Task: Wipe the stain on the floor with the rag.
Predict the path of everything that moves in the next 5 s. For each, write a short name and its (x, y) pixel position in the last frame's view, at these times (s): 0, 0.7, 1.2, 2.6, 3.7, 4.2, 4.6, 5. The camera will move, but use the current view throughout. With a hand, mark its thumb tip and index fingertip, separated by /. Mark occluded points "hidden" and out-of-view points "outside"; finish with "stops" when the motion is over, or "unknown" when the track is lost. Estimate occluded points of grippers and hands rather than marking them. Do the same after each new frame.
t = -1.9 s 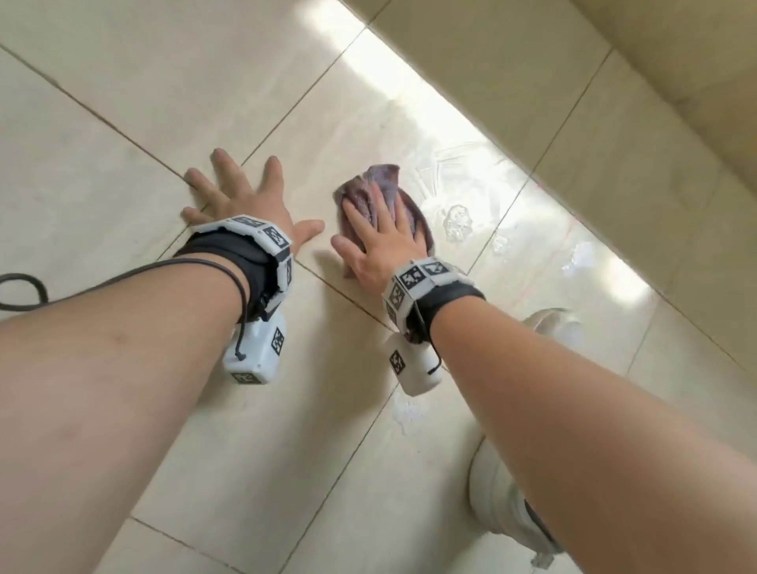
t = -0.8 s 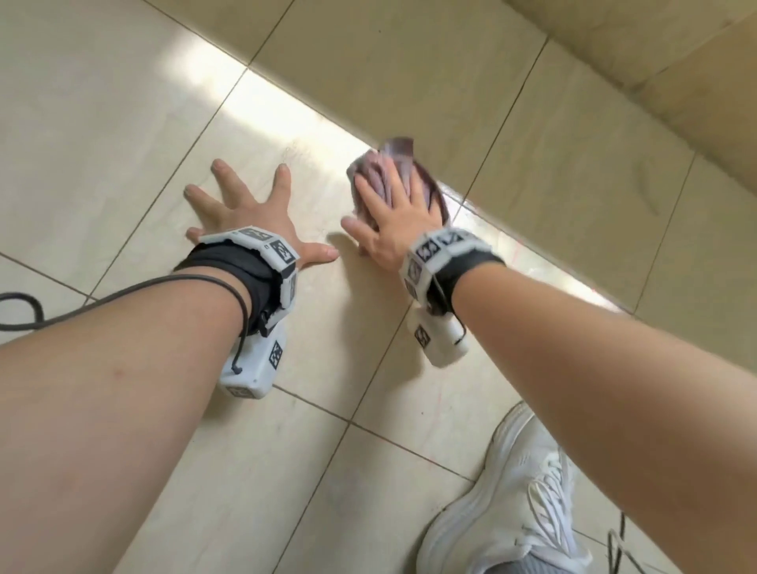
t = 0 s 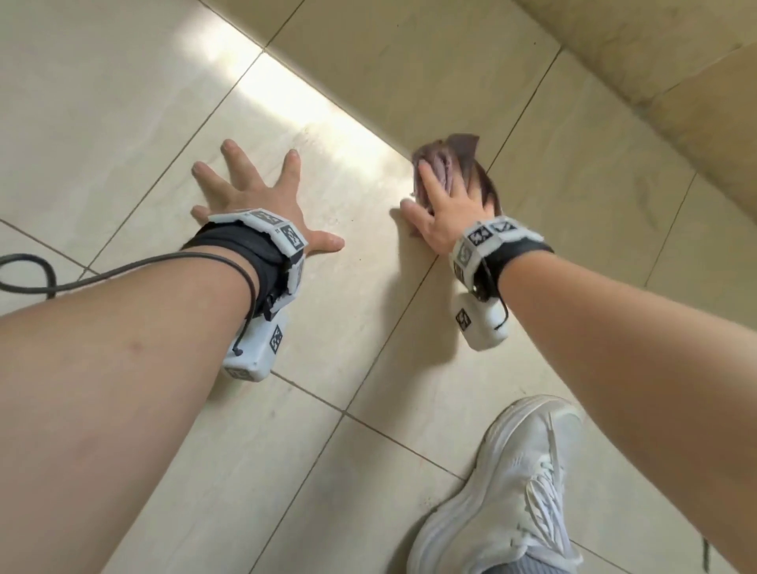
purple rag: (454, 175) (380, 210) (266, 269) (175, 440) (274, 436) (405, 384) (438, 376) (447, 354)
left hand: (344, 240)/(291, 151) (238, 293)/(199, 201) (162, 328)/(119, 243) (47, 390)/(35, 324) (175, 351)/(157, 292) (310, 344)/(300, 287) (339, 323)/(322, 266) (361, 309)/(338, 244)
right hand: (400, 202)/(419, 163) (325, 238)/(343, 195) (205, 314)/(226, 257) (144, 521)/(128, 458) (224, 510)/(229, 439) (342, 423)/(363, 366) (384, 408)/(398, 356) (395, 382)/(410, 333)

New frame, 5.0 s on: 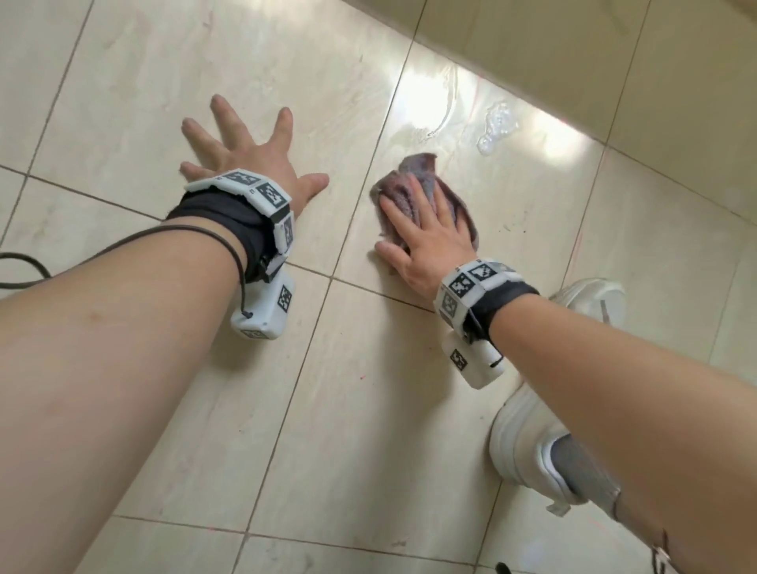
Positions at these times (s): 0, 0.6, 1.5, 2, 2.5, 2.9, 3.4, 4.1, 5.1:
purple rag: (422, 201) (492, 135) (458, 126) (487, 37) outside (503, 12) (508, 65) (388, 186) (553, 178)
left hand: (325, 174)/(283, 110) (372, 151)/(326, 73) (386, 146)/(334, 51) (405, 127)/(359, 22) (411, 117)/(364, 15) (412, 116)/(365, 13) (411, 118)/(366, 13) (322, 233)/(292, 135) (445, 222)/(401, 134)
right hand: (375, 240)/(382, 193) (439, 158)/(454, 121) (411, 159)/(420, 118) (424, 60)/(448, 24) (412, 2)/outside (451, 39)/(468, 5) (458, 96)/(469, 57) (325, 231)/(346, 175) (500, 196)/(520, 161)

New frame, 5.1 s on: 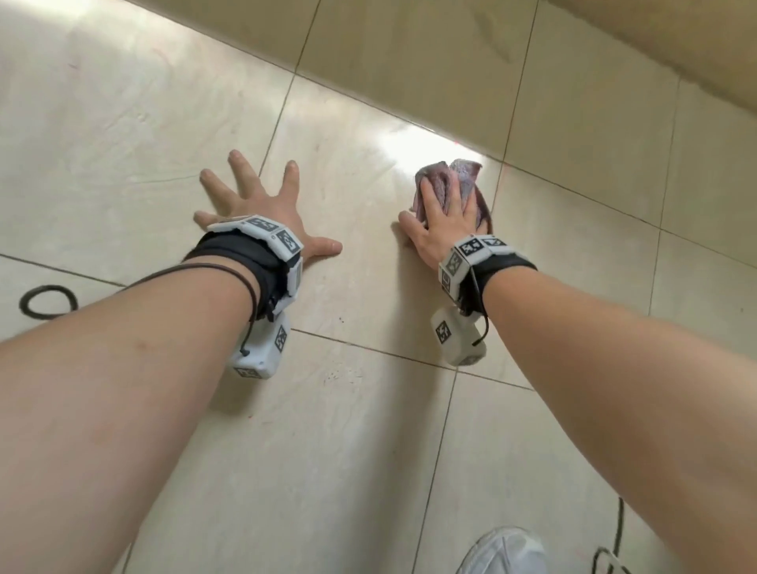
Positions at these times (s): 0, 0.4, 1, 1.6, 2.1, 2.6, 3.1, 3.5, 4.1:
purple rag: (451, 196) (463, 152) (526, 112) (466, 134) (492, 147) (471, 232) (472, 263) (490, 254) (501, 281)
left hand: (343, 245)/(291, 161) (414, 216)/(375, 131) (421, 176)/(385, 93) (431, 166)/(387, 88) (402, 196)/(379, 118) (392, 221)/(371, 140) (408, 260)/(392, 185) (415, 263)/(399, 186) (429, 260)/(410, 176)
right hand: (399, 216)/(420, 182) (416, 177)/(432, 140) (475, 115)/(508, 96) (411, 152)/(432, 119) (443, 155)/(465, 134) (415, 249)/(441, 212) (421, 274)/(441, 241) (437, 265)/(461, 231) (448, 294)/(470, 258)

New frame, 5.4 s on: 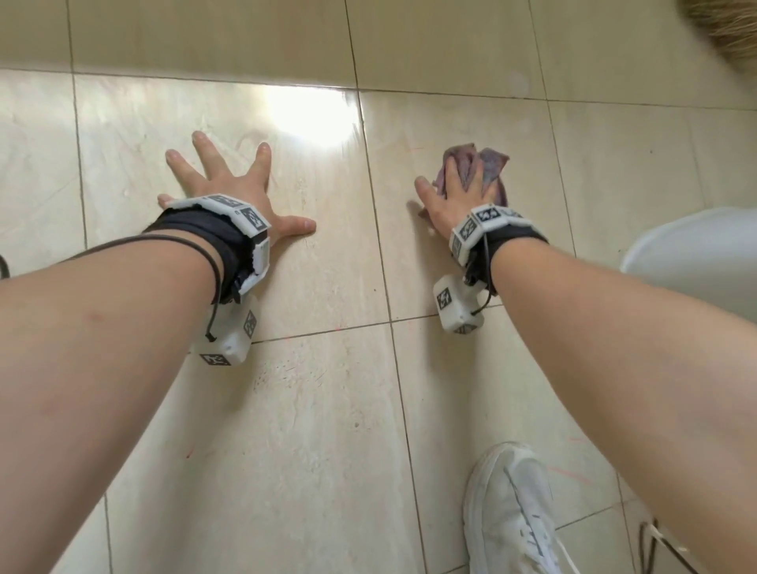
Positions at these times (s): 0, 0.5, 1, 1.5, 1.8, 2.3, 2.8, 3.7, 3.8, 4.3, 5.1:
purple rag: (472, 178) (418, 229) (381, 235) (251, 355) (312, 295) (322, 288) (248, 334) (173, 269) (156, 271) (175, 379) (268, 376)
left hand: (318, 226)/(264, 146) (315, 228)/(263, 145) (264, 267)/(234, 191) (194, 282)/(168, 217) (183, 292)/(155, 229) (151, 296)/(129, 234) (111, 331)/(88, 262) (79, 401)/(29, 320) (73, 403)/(21, 326) (77, 410)/(30, 331) (126, 376)/(78, 296)
right hand: (416, 184)/(448, 161) (372, 262)/(382, 217) (321, 260)/(349, 215) (195, 426)/(199, 357) (256, 344)/(271, 285) (267, 333)/(282, 277) (212, 397)/(204, 339) (116, 332)/(129, 269) (94, 337)/(110, 269) (139, 474)/(127, 406) (238, 439)/(225, 388)

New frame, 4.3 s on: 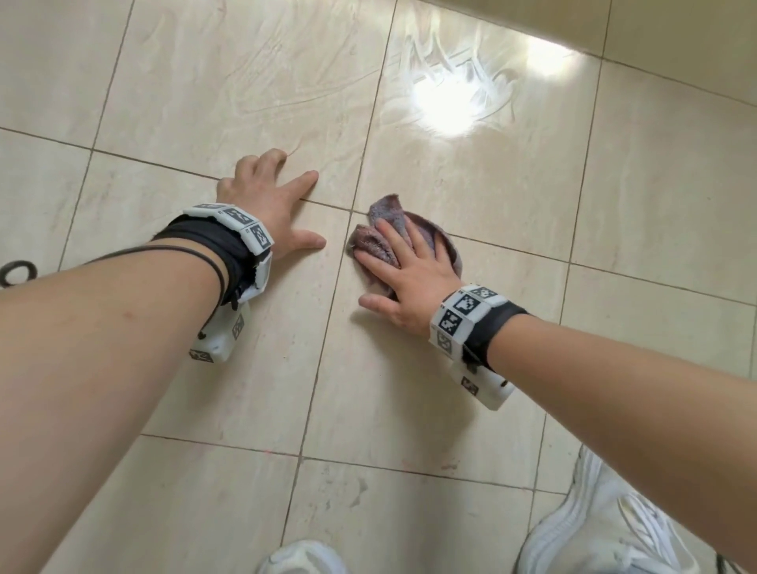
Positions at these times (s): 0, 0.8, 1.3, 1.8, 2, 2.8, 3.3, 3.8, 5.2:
purple rag: (401, 240) (464, 267) (410, 277) (353, 306) (321, 271) (340, 328) (455, 290) (609, 284) (590, 258)
left hand: (325, 240)/(312, 173) (362, 229)/(346, 159) (326, 230)/(310, 167) (285, 246)/(264, 183) (278, 246)/(261, 182) (265, 240)/(247, 186) (364, 217)/(355, 166) (500, 234)/(499, 184) (502, 247)/(504, 195)
right hand: (359, 299)/(354, 252) (427, 306)/(421, 267) (378, 329)/(365, 288) (333, 368)/(314, 331) (292, 341)/(272, 293) (325, 397)/(303, 355) (414, 338)/(411, 289) (548, 284)/(573, 258) (520, 262)/(553, 231)

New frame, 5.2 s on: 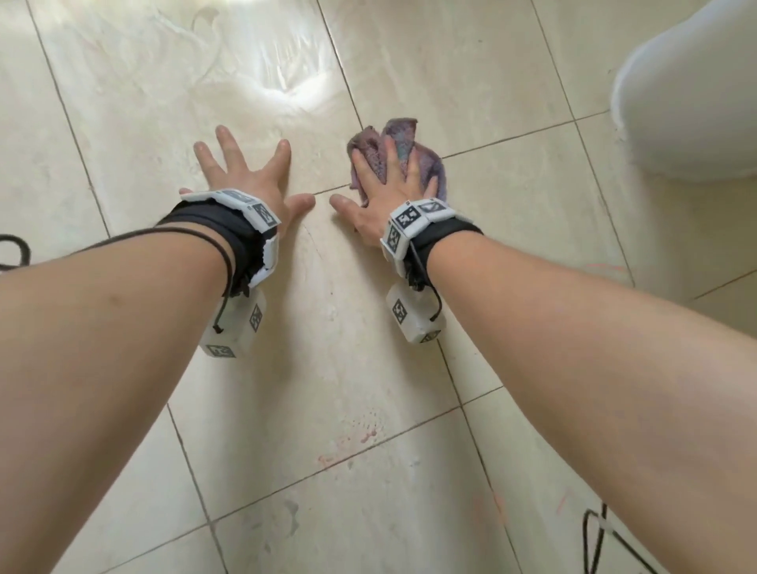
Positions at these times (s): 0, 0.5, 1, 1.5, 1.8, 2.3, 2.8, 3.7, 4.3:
purple rag: (395, 161) (457, 247) (480, 322) (552, 269) (609, 312) (625, 339) (614, 333) (472, 233) (471, 234)
left hand: (312, 196)/(285, 143) (352, 215)/(325, 160) (410, 244)/(392, 191) (460, 264)/(447, 214) (467, 262)/(452, 211) (489, 273)/(478, 223) (488, 276)/(480, 223) (393, 293)/(373, 230) (404, 295)/(375, 229)
right hand: (331, 202)/(351, 153) (397, 284)/(413, 232) (433, 368)/(438, 312) (488, 288)/(512, 246) (552, 326)/(571, 288) (564, 337)/(593, 305) (554, 343)/(579, 304) (417, 264)/(431, 217) (417, 259)/(430, 216)

